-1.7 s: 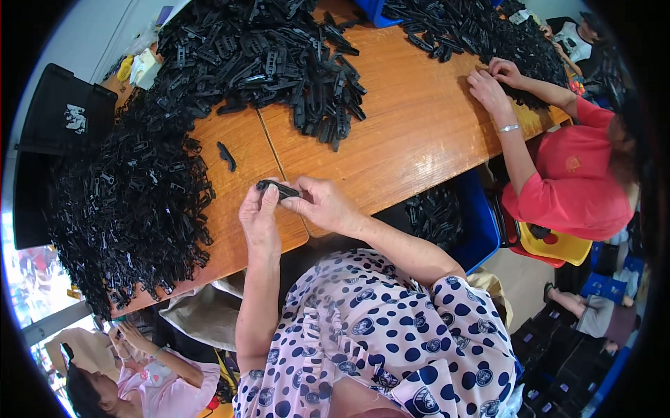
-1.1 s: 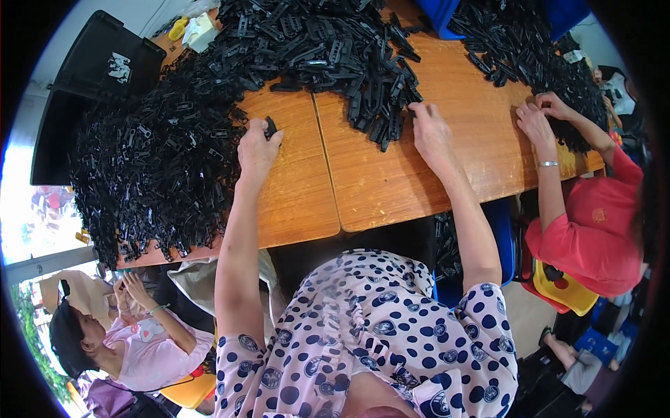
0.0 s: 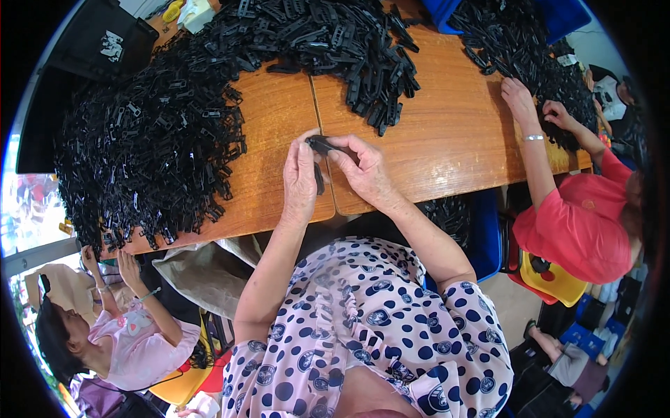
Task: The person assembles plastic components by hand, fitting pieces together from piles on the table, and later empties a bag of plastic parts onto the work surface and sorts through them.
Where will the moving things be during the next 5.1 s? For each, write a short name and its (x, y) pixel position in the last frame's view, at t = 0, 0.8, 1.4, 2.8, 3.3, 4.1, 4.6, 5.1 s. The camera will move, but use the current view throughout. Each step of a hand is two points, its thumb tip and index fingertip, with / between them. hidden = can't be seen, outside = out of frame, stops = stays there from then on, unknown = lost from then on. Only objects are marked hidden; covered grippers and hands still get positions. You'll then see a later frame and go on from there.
black plastic clip assembly: (318, 180) (333, 163) hidden (281, 195) (275, 201) (305, 198) (241, 258) hidden
black plastic clip piece: (317, 144) (345, 131) hidden hidden hidden hidden hidden hidden
black plastic lever piece: hidden hidden (391, 132) (310, 165) (314, 178) (298, 162) (229, 237) hidden
left hand: (311, 143)/(317, 137) (344, 130)/(342, 126) (349, 134)/(351, 127) (296, 177)/(305, 150) (298, 188)/(305, 174) (301, 166)/(295, 158) (225, 242)/(217, 235) (209, 245)/(202, 236)
right hand: (331, 156)/(329, 143) (344, 150)/(349, 152) (399, 139)/(401, 129) (323, 167)/(312, 157) (327, 181)/(318, 176) (309, 172)/(308, 163) (235, 247)/(237, 235) (356, 152)/(356, 144)

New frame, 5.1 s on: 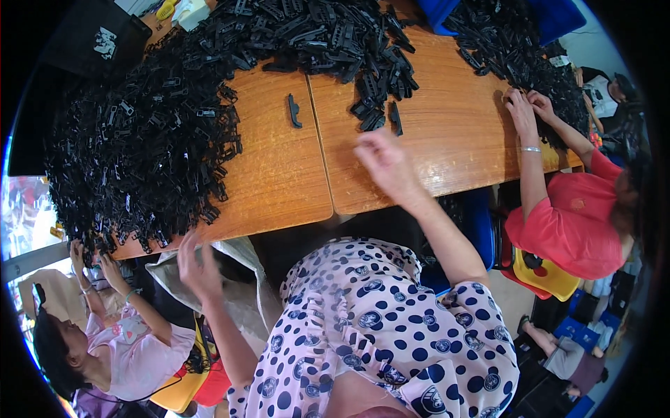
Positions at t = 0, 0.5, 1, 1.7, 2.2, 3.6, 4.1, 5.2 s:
black plastic clip piece: (294, 111) (302, 114) (289, 139) (304, 161) (316, 165) (334, 108) hidden hidden
black plastic lever piece: hidden (378, 129) (388, 126) (335, 161) (329, 153) hidden hidden hidden
left hand: (205, 243)/(198, 234) (287, 116)/(295, 108) (290, 144)/(289, 131) (305, 164)/(305, 145) (319, 168)/(320, 149) (345, 116)/(344, 109) (340, 103)/(346, 92) (332, 153)/(335, 138)
right hand: (358, 150)/(359, 142) (389, 134)/(390, 127) (381, 129)/(383, 121) (332, 165)/(329, 151) (333, 165)/(330, 154) (368, 145)/(373, 130) (380, 138)/(382, 127) (345, 141)/(335, 128)

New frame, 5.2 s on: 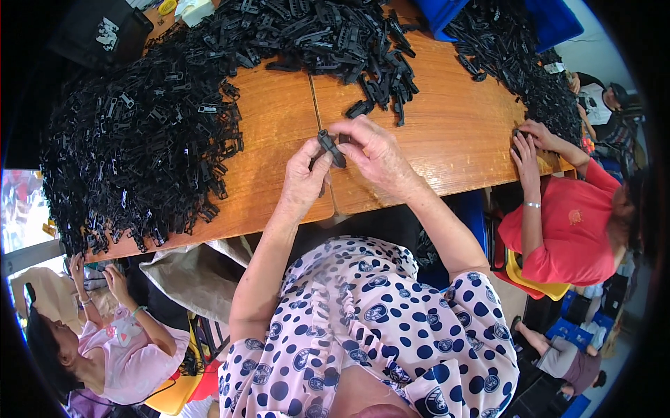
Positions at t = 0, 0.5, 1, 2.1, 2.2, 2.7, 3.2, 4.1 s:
black plastic clip assembly: (331, 148) (327, 142) (328, 151) (355, 118) (358, 115) (344, 143) (331, 164) (204, 281)
black plastic lever piece: hidden (362, 125) (362, 125) (385, 144) (395, 145) (374, 119) (339, 131) hidden
left hand: (331, 155)/(334, 140) (324, 152)/(324, 138) (325, 149)/(321, 139) (369, 92)/(380, 90) (376, 88)/(385, 89) (351, 102)/(357, 105) (347, 141)/(345, 126) (202, 277)/(200, 269)
right hand: (345, 142)/(336, 130) (342, 150)/(337, 132) (340, 163)/(349, 140) (379, 152)/(381, 144) (389, 152)/(392, 143) (387, 129)/(381, 120) (355, 138)/(348, 135) (256, 263)/(243, 229)

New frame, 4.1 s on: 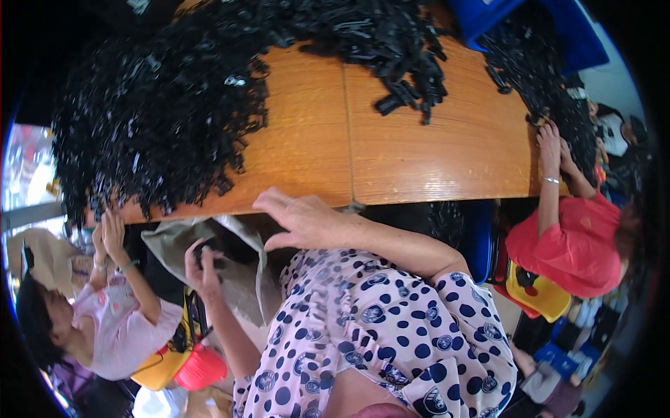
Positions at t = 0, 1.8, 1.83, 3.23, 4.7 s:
black plastic lever piece: hidden (395, 145) (395, 145) (382, 140) hidden
left hand: (207, 250)/(205, 242) (344, 112)/(344, 106) (342, 111)/(342, 106) (346, 124)/(358, 117) (394, 90)/(393, 84)
right hand: (267, 242)/(259, 205) (399, 136)/(407, 124) (401, 137)/(408, 124) (382, 149)/(387, 141) (395, 122)/(391, 109)

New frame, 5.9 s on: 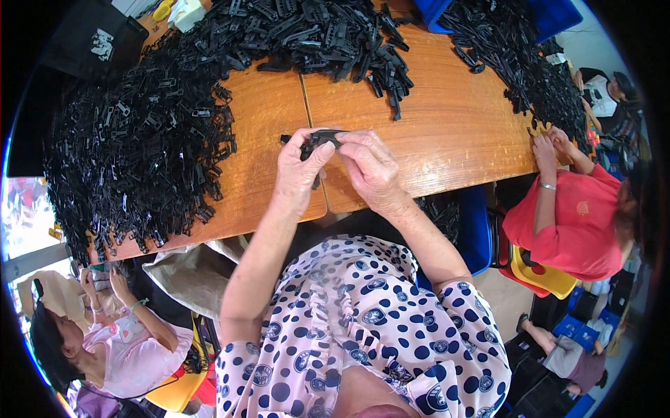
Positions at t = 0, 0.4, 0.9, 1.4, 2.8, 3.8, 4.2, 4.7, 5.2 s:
black plastic clip assembly: (317, 142) (316, 139) (254, 155) hidden (270, 189) (227, 243) hidden hidden hidden
black plastic clip piece: hidden hidden (295, 142) (291, 137) (275, 163) hidden hidden hidden hidden
black plastic lever piece: hidden hidden hidden (338, 118) (295, 157) hidden hidden hidden hidden
black plastic clip piece: hidden hidden hidden hidden (327, 122) (327, 122) (327, 122) (340, 124) (380, 124)
black plastic clip piece: hidden hidden hidden hidden (392, 105) (392, 105) (392, 105) (366, 120) (400, 138)
left hand: (330, 141)/(328, 135) (323, 134)/(318, 122) (257, 135)/(254, 135) (288, 148)/(283, 137) (273, 155)/(288, 157) (222, 237)/(220, 230) (196, 252)/(184, 243) (316, 128)/(332, 119) (363, 129)/(365, 115)
right hand: (343, 154)/(343, 149) (326, 157)/(328, 140) (371, 95)/(382, 83) (341, 129)/(341, 119) (302, 168)/(296, 156) (236, 243)/(243, 231) (374, 135)/(382, 128) (371, 130)/(376, 125) (395, 145)/(394, 136)

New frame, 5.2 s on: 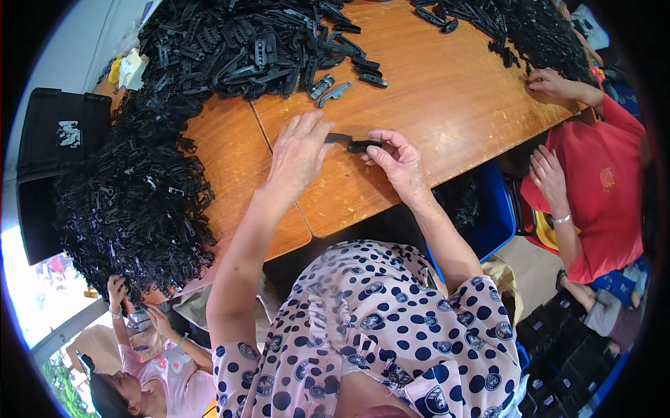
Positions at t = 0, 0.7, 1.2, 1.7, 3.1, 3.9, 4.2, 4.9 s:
black plastic clip piece: (337, 138) (299, 162) (298, 155) (317, 123) (287, 187) (276, 156) (290, 156) hidden
black plastic clip piece: (364, 146) (302, 165) (299, 155) hidden hidden hidden hidden hidden
black plastic clip piece: (334, 94) (334, 94) (334, 94) (334, 94) (313, 151) (302, 141) (301, 132) hidden
left hand: (330, 140)/(327, 124) (303, 159)/(296, 137) (306, 153)/(301, 138) (316, 113)/(321, 108) (293, 142)/(307, 147) (302, 142)/(296, 129) (296, 129)/(295, 124) (311, 80)/(312, 75)
right hand: (370, 148)/(368, 136) (326, 153)/(319, 153) (321, 155)/(320, 150) (338, 146)/(345, 140) (323, 157)/(330, 149) (315, 152)/(324, 136) (311, 146)/(315, 140) (358, 111)/(366, 101)

